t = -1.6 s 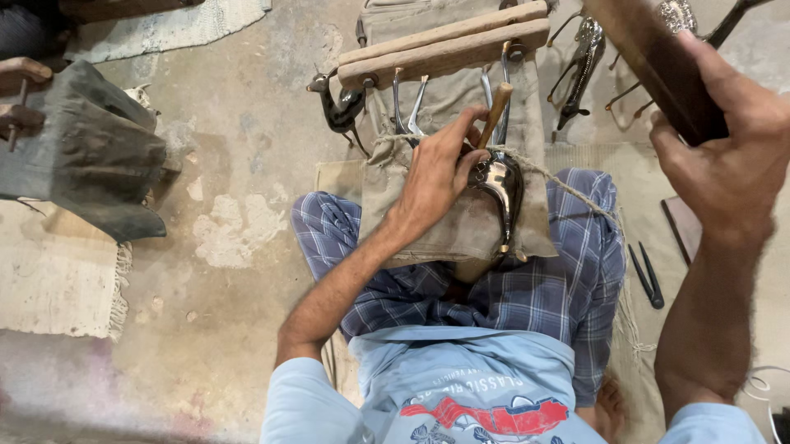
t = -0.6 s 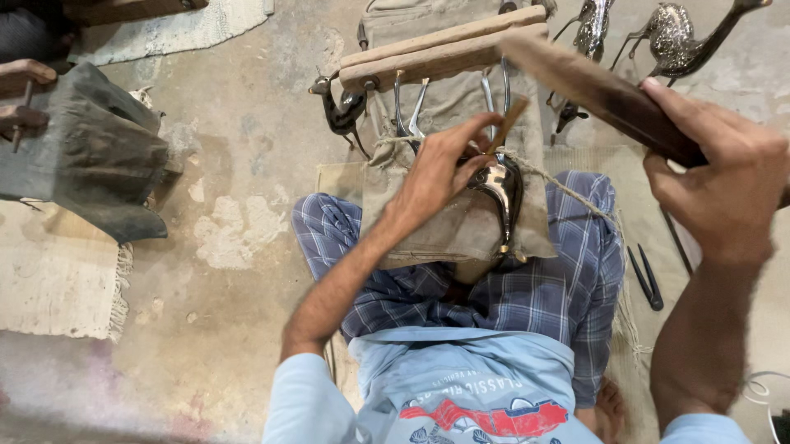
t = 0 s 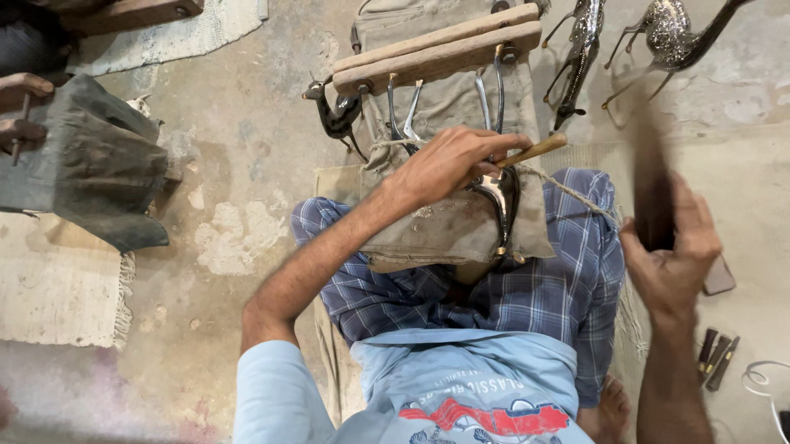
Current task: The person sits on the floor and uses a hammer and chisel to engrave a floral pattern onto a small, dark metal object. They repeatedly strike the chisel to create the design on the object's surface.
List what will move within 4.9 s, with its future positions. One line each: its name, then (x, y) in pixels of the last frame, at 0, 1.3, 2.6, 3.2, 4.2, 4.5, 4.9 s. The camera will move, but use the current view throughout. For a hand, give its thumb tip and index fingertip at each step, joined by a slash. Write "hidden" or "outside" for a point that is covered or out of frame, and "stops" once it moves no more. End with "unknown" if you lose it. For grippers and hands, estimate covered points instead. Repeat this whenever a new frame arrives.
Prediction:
wooden-handled engraving chisel: (527, 153) (540, 170) (539, 161) (521, 129) (476, 120) (483, 118) (495, 121)
flat wooden mallet stick: (652, 179) (666, 228) (633, 195) (641, 172) (605, 64) (643, 43) (607, 90)
left hand: (497, 175)/(529, 143) (512, 189)/(546, 158) (506, 179)/(539, 154) (507, 153)/(524, 119) (489, 150)/(472, 106) (490, 152)/(478, 110) (489, 156)/(488, 109)
right hand: (631, 214)/(668, 168) (571, 269)/(588, 258) (637, 248)/(664, 197) (652, 227)/(672, 162) (681, 88)/(653, 31) (677, 79)/(653, 28) (679, 118)/(650, 62)

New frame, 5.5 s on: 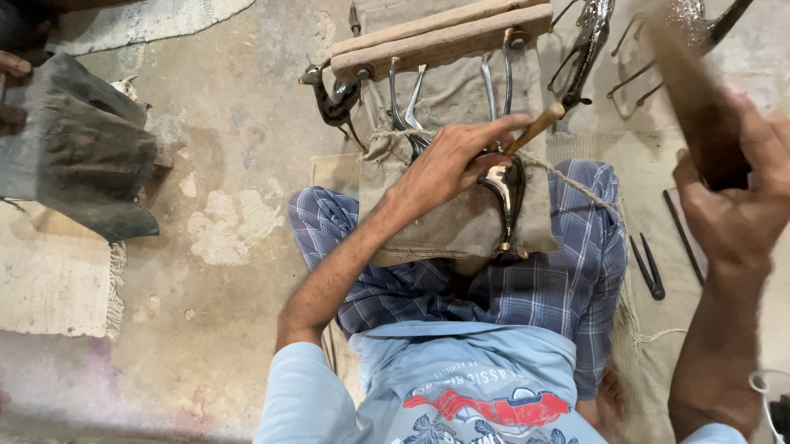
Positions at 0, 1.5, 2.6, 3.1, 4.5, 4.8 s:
wooden-handled engraving chisel: (532, 131) (439, 111) (478, 132) (462, 118) (484, 121) (499, 125)
flat wooden mallet stick: (697, 105) (628, 147) (596, 123) (599, 81) (599, 152) (601, 165)
left hand: (504, 167)/(528, 121) (445, 145)/(433, 93) (459, 163)/(480, 117) (457, 142)/(461, 104) (467, 148)/(486, 109) (472, 154)/(502, 113)
right hand: (688, 164)/(712, 112) (591, 206)/(612, 188) (643, 161)/(645, 120) (644, 130)/(644, 73) (623, 190)/(637, 147) (619, 210)/(633, 167)

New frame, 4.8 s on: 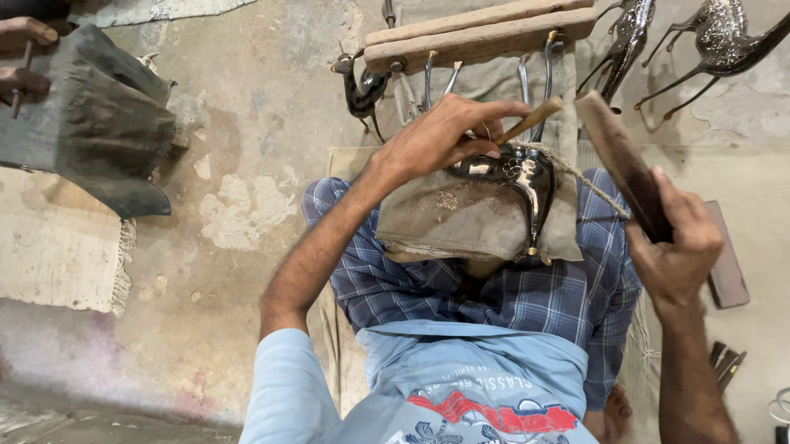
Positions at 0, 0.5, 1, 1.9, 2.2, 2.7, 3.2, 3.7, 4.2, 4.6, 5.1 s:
wooden-handled engraving chisel: (526, 123) (537, 144) (537, 150) (512, 103) (505, 99) (478, 107) (463, 115) (454, 112) (454, 115) (448, 114) (443, 102)
flat wooden mallet stick: (626, 170) (662, 173) (651, 182) (656, 95) (645, 90) (641, 52) (634, 33) (568, 30) (570, 30) (553, 53) (556, 15)
left hand: (495, 151)/(530, 111) (496, 158)/(539, 132) (503, 146)/(537, 133) (475, 125)/(497, 95) (479, 129)/(493, 91) (476, 137)/(474, 94) (470, 140)/(457, 105) (467, 137)/(449, 98) (466, 141)/(447, 105) (467, 143)/(443, 108) (469, 129)/(437, 90)
right hand: (641, 218)/(660, 174) (639, 216)/(680, 182) (615, 225)/(664, 194) (639, 162)/(658, 116) (646, 140)/(660, 71) (658, 97)/(674, 30) (652, 75)/(644, 2) (642, 73)/(600, 11) (635, 77)/(593, 32) (646, 63)/(607, 12) (633, 18)/outside

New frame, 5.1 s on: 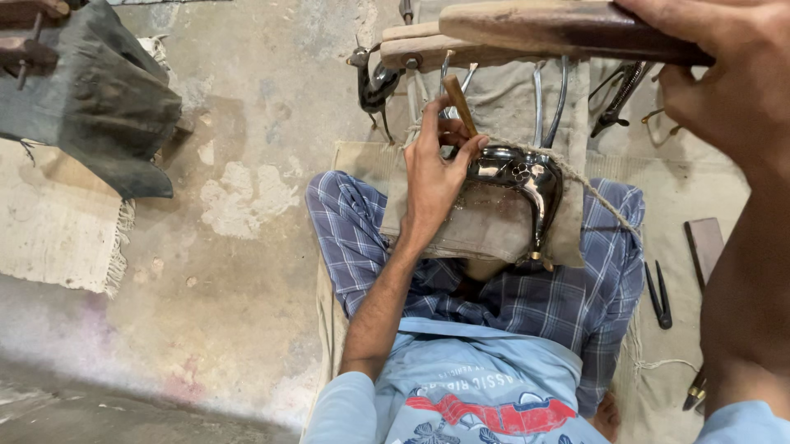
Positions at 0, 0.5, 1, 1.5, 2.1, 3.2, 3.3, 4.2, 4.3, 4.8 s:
wooden-handled engraving chisel: (462, 109) (462, 106) (471, 102) (476, 103) (481, 105) (525, 131) (515, 124) (524, 136) stops
flat wooden mallet stick: (586, 33) (656, 5) (646, 12) (675, 20) (644, 25) (637, 138) (660, 138) (654, 137) (639, 145) (657, 136)
left hand: (485, 137)/(457, 97) (484, 136)/(457, 95) (484, 138)/(465, 95) (490, 142)/(471, 91) (490, 144)/(478, 95) (499, 161)/(526, 117) (497, 150)/(518, 109) (496, 163)/(523, 123) (495, 160)/(527, 126) (480, 161)/(524, 120)
right hand: (661, 43)/outside (653, 39)/(670, 29) (670, 24)/(701, 13) (685, 47)/(695, 15) (659, 58)/(639, 7) (691, 184)/(689, 141) (701, 178)/(717, 133) (666, 181)/(698, 141) (670, 182)/(688, 137) (656, 180)/(679, 131)

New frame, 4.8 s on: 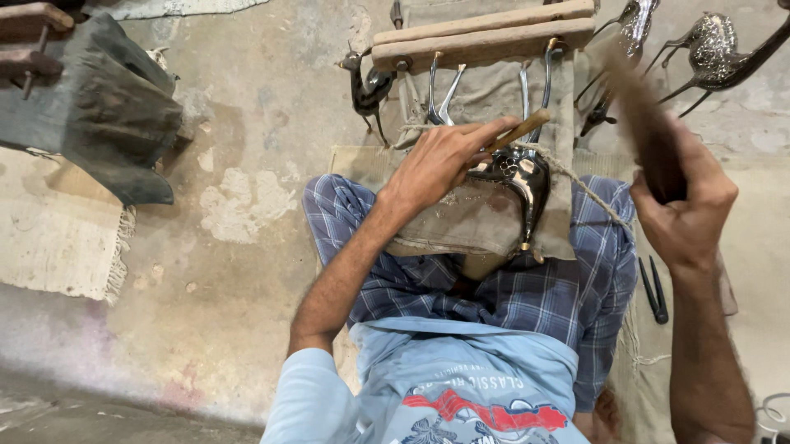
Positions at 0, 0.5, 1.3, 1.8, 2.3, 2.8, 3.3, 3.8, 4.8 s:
wooden-handled engraving chisel: (517, 132) (511, 129) (479, 123) (449, 135) (445, 133) (448, 121) (447, 118) (458, 118) (494, 132)
flat wooden mallet stick: (644, 126) (668, 100) (605, 66) (536, 72) (517, 72) (534, 55) (521, 47) (533, 35) (623, 93)
left hand: (472, 155)/(514, 113) (481, 155)/(507, 114) (472, 150)/(472, 113) (462, 154)/(441, 120) (464, 157)/(437, 126) (469, 145)/(439, 112) (469, 146)/(440, 109) (475, 147)/(447, 109) (483, 165)/(490, 119)
right hand: (645, 170)/(666, 120) (644, 160)/(667, 98) (651, 104)/(648, 50) (626, 80)/(572, 38) (613, 66)/(543, 36) (627, 64)/(565, 13) (614, 45)/(560, 6) (629, 55)/(584, 4) (655, 125)/(670, 75)

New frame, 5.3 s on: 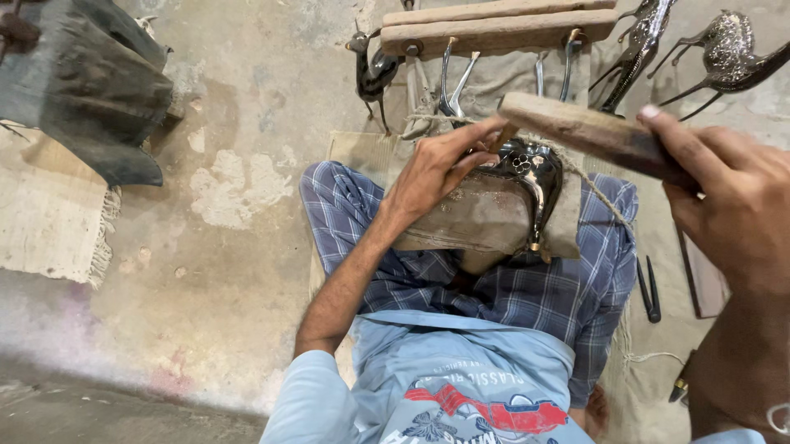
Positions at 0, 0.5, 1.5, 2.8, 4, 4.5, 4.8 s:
wooden-handled engraving chisel: (502, 138) (529, 146) (407, 142) (339, 147) (515, 127) (543, 165) (546, 181)
flat wooden mallet stick: (611, 141) (633, 159) (658, 266) (626, 314) (607, 240) (656, 227) (679, 227)
left hand: (492, 163)/(503, 120) (500, 167)/(529, 132) (418, 170)/(410, 131) (360, 172)/(342, 136) (498, 164)/(517, 100) (512, 178)/(553, 156) (508, 186)/(555, 168)
right hand: (674, 180)/(675, 116) (666, 190)/(679, 152) (633, 273)/(660, 247) (603, 305)/(604, 301) (567, 274)/(599, 245) (592, 264)/(606, 262) (613, 259)/(651, 256)

